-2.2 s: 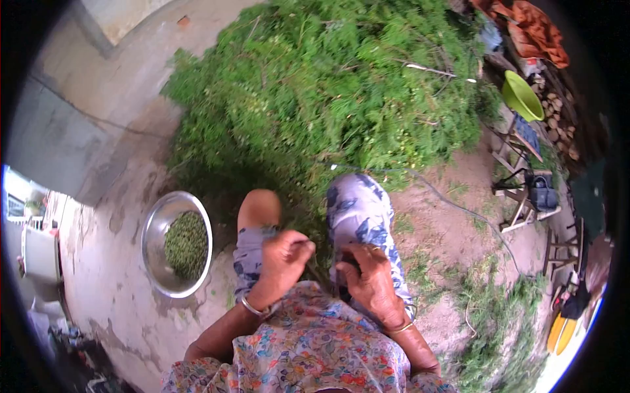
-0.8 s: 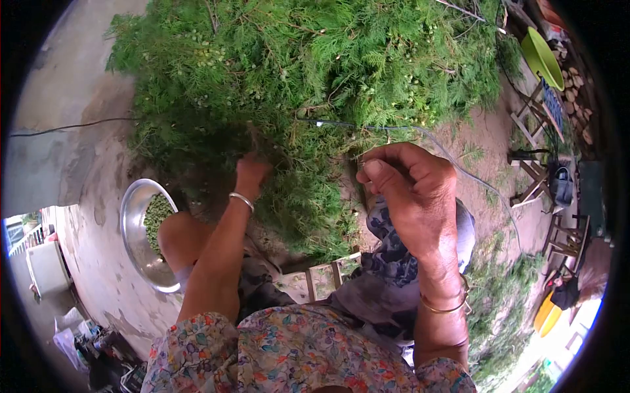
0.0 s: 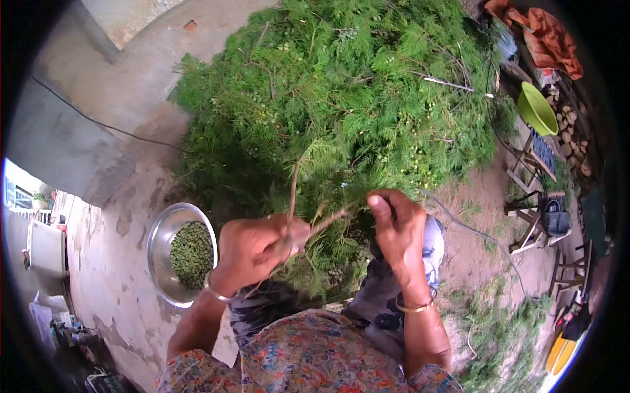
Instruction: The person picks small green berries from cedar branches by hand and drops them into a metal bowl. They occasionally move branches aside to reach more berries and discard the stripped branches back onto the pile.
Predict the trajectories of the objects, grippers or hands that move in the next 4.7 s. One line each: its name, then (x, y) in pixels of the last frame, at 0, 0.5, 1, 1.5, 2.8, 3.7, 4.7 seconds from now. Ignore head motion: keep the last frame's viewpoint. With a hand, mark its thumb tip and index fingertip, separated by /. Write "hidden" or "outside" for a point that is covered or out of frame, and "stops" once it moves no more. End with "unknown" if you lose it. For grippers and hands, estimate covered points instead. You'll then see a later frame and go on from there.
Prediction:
forked cedar branch: (320, 201) (283, 284) (280, 257) (285, 262) (337, 253) (343, 252) (345, 252)
left hand: (292, 240)/(291, 241) (264, 341)/(271, 336) (289, 271)/(267, 244) (269, 230)/(278, 245) (340, 253)/(336, 252) stops
right hand: (373, 197)/(375, 197) (284, 278)/(278, 288) (267, 290)/(272, 287) (295, 319)/(300, 314) (375, 266)/(384, 266) (376, 252)/(378, 246) (394, 263)/(396, 259)

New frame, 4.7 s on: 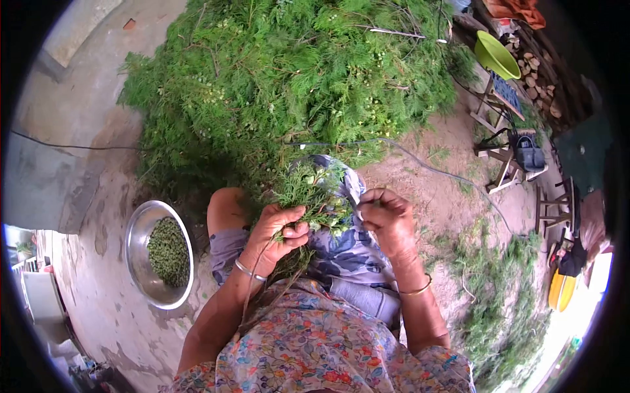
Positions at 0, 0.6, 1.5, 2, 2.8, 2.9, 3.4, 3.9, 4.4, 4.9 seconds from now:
forked cedar branch: (307, 204) (306, 203) (304, 204) (303, 204) (297, 204) (296, 203) (274, 211) (260, 212) (262, 214) (258, 217)
handful of small green berries: hidden hidden hidden hidden hidden hidden hidden hidden (335, 202) (352, 227)
left hand: (299, 208)/(296, 211) (300, 209)/(292, 214) (304, 210)/(296, 215) (304, 210)/(298, 212) (298, 209)/(297, 210) (297, 209)/(298, 208) (287, 218)/(283, 216) (289, 226)/(281, 216) (279, 233)/(280, 214) (242, 201)/(254, 221)
right hand: (363, 208)/(364, 202) (364, 194)/(356, 202) (351, 201)/(354, 195) (391, 189)/(386, 190) (337, 204)/(335, 200) (329, 210)/(333, 206) (327, 209)/(330, 209) (295, 209)/(295, 198) (343, 172)/(326, 185) (347, 187)/(340, 201)

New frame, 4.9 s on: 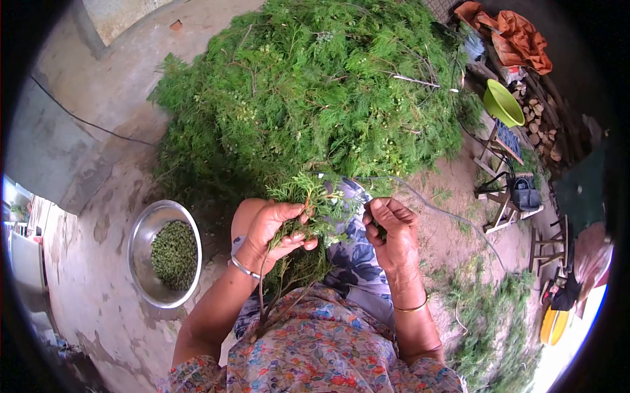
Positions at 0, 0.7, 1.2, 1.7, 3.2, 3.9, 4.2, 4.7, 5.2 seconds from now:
forked cedar branch: (307, 214) (307, 217) (310, 219) (314, 221) (299, 220) (308, 223) (308, 224) (305, 223) (297, 224)
handful of small green berries: (379, 231) (351, 237) (350, 237) hidden (340, 247) (341, 227) (340, 229) (339, 231) (374, 229)
left hand: (297, 199)/(302, 218) (300, 203)/(308, 209) (302, 205)/(311, 210) (306, 214)/(311, 223) (292, 208)/(299, 217) (300, 216)/(310, 225) (303, 217)/(311, 226) (305, 216)/(314, 224) (300, 218)/(303, 204)
right hand: (378, 200)/(371, 210) (354, 216)/(346, 222) (353, 218)/(345, 212) (371, 206)/(372, 201) (348, 233)/(332, 231) (325, 233)/(325, 221) (328, 237)/(328, 228) (326, 236)/(325, 231) (362, 235)/(362, 222)

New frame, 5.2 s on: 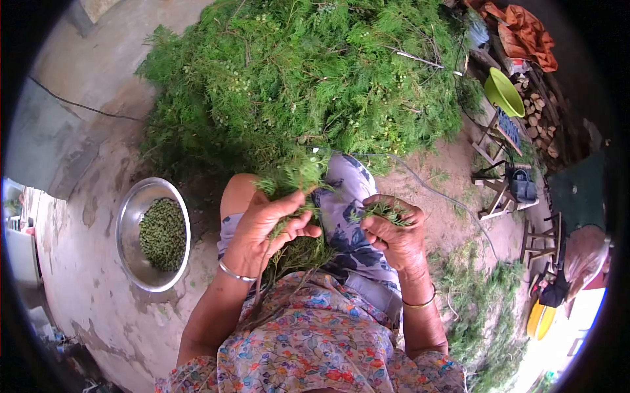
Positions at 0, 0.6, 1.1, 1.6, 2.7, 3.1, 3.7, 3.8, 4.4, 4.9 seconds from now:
forked cedar branch: (295, 204) (298, 201) (292, 201) (295, 202) (275, 236) (268, 226) (283, 199) (286, 199) (300, 195) (304, 194)
handful of small green berries: (382, 212) (337, 218) (352, 217) (353, 221) (188, 179) hidden hidden hidden hidden hidden
left hand: (300, 198)/(303, 182) (321, 208)/(320, 192) (297, 211)/(291, 215) (304, 209)/(293, 215) (295, 212)/(289, 220) (289, 221)/(286, 214) (290, 200)/(295, 184) (295, 202)/(299, 187) (321, 197)/(319, 179) (316, 197)/(318, 180)
right hand: (369, 218)/(369, 204) (336, 224)/(340, 198) (338, 218)/(337, 215) (344, 216)/(342, 206) (182, 145)/(187, 121) (182, 109)/(161, 126) (315, 203)/(320, 186) (315, 203)/(318, 186) (327, 185)/(332, 176) (379, 161)/(361, 168)

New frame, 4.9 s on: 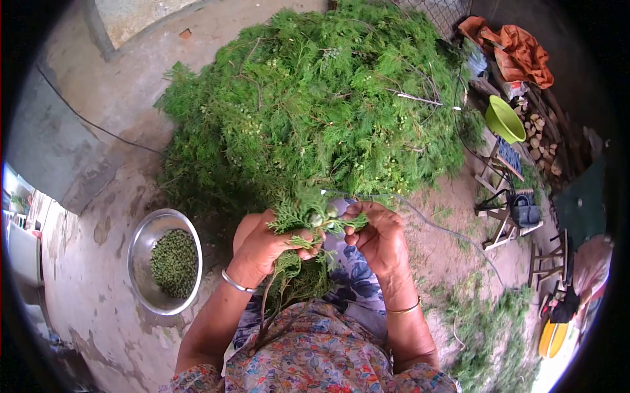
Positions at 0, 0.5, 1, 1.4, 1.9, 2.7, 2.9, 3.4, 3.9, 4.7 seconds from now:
forked cedar branch: (305, 233) (312, 235) (307, 240) (313, 244) (316, 247) (318, 251) (320, 252) (325, 257) stops
left hand: (315, 235)/(317, 222) (330, 231)/(326, 232) (320, 236)/(317, 237) (327, 241)/(324, 235) (333, 242)/(330, 243) (325, 248)/(321, 243) (337, 246)/(332, 245) (338, 253)/(339, 246) (339, 243)/(343, 241) (341, 253)/(345, 251)
right hand: (370, 205)/(355, 211) (342, 233)/(343, 228) (386, 211)/(387, 207) (349, 228)/(343, 225) (335, 240)/(334, 225) (333, 251)/(335, 231) (342, 247)/(344, 237) (357, 237)/(350, 233) (350, 237)/(348, 230) (352, 224)/(342, 224)

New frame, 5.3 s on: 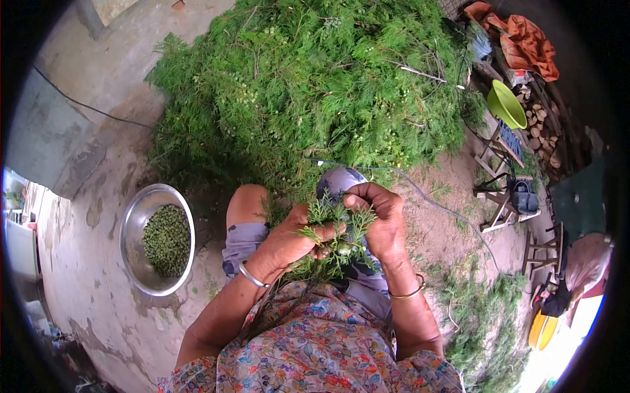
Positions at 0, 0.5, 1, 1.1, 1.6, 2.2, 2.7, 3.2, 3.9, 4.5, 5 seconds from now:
forked cedar branch: (325, 234) (325, 236) (315, 222) (314, 222) (315, 222) (311, 223) (314, 225) (312, 225) (291, 222) stops
handful of small green berries: hidden hidden hidden hidden hidden hidden hidden hidden (394, 238) (330, 227) (332, 233)
left hand: (343, 224)/(341, 229) (343, 227)/(343, 229) (324, 210)/(323, 221) (326, 211)/(325, 222) (323, 216)/(321, 224) (316, 213)/(316, 211) (324, 215)/(325, 222) (326, 218)/(327, 223) (284, 202)/(290, 202) (309, 210)/(310, 215) (298, 211)/(300, 208)
right hand: (346, 199)/(348, 196) (377, 186)/(375, 185) (355, 228)/(349, 213) (352, 230)/(347, 214) (348, 220)/(348, 222) (372, 220)/(368, 219) (334, 223)/(340, 220) (337, 226)/(340, 229) (393, 207)/(386, 209) (314, 226)/(316, 227) (312, 234)/(317, 233)

